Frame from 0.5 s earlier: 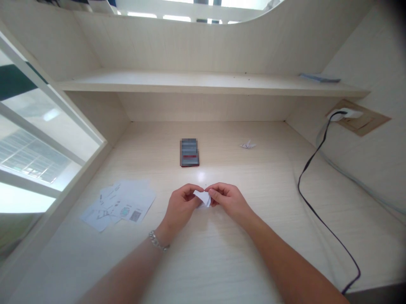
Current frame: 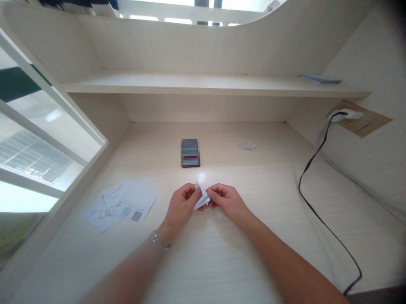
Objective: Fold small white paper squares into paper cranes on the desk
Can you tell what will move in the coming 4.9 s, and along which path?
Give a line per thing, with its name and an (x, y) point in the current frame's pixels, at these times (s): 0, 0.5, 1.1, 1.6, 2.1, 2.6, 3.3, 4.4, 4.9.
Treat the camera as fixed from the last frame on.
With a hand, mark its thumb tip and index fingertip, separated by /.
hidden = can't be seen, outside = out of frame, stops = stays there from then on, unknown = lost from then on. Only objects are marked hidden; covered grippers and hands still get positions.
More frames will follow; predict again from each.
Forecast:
left hand: (203, 190)/(204, 194) (200, 196)/(203, 191) (202, 196)/(204, 184) (196, 197)/(202, 184) (202, 198)/(203, 186) (211, 200)/(205, 196) (206, 196)/(207, 191) stops
right hand: (208, 191)/(206, 196) (208, 199)/(205, 190) (212, 198)/(205, 189) (210, 203)/(199, 195) (212, 195)/(207, 187) (210, 195)/(208, 194) (209, 192)/(209, 194) (208, 193)/(204, 191) (207, 194)/(205, 192)

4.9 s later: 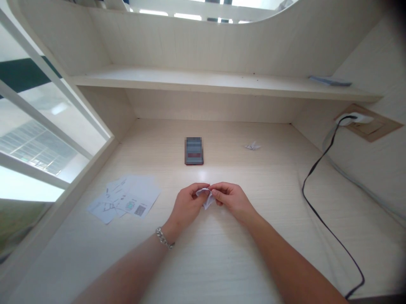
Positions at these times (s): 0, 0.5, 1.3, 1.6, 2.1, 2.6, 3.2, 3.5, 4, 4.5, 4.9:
partly folded white paper square: (207, 198) (207, 197) (208, 198) (209, 199) (210, 204) (207, 197) (207, 195) (208, 194) (209, 194) (214, 193) (216, 192)
left hand: (208, 192)/(211, 187) (212, 196)/(214, 187) (210, 193)/(211, 187) (213, 195)/(215, 200) (214, 202)/(213, 210) (210, 192)/(213, 189) (211, 197)/(212, 183) (210, 197)/(211, 184) (212, 199)/(211, 185) (207, 189)/(211, 188) (209, 194)/(212, 187)

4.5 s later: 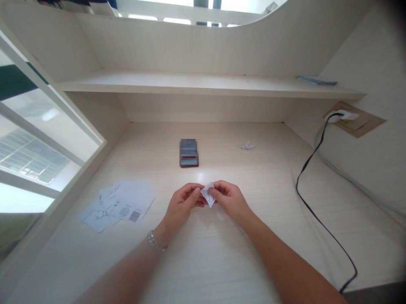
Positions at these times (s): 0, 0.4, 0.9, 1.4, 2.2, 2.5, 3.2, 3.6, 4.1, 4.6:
partly folded white paper square: (209, 194) (211, 194) (209, 196) (208, 198) (207, 197) (208, 196) (206, 198) (205, 197) (205, 199) (205, 205)
left hand: (201, 191)/(206, 189) (204, 196)/(207, 189) (207, 196)/(208, 193) (205, 195)/(207, 194) (206, 196)/(207, 192) (205, 194)/(208, 192) (205, 195)/(207, 192) (205, 194)/(207, 190) (206, 195)/(207, 193) (208, 200)/(210, 202)

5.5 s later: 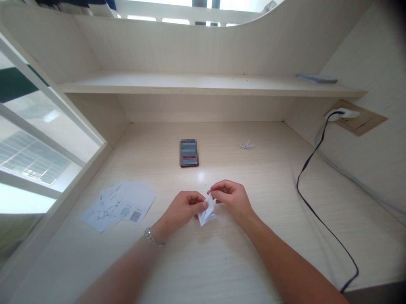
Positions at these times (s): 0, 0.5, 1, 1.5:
partly folded white paper square: (207, 210) (206, 212) (209, 210) (205, 201)
left hand: (209, 205)/(208, 209) (209, 204)/(209, 209) (210, 203)/(210, 208) (206, 196)/(208, 196)

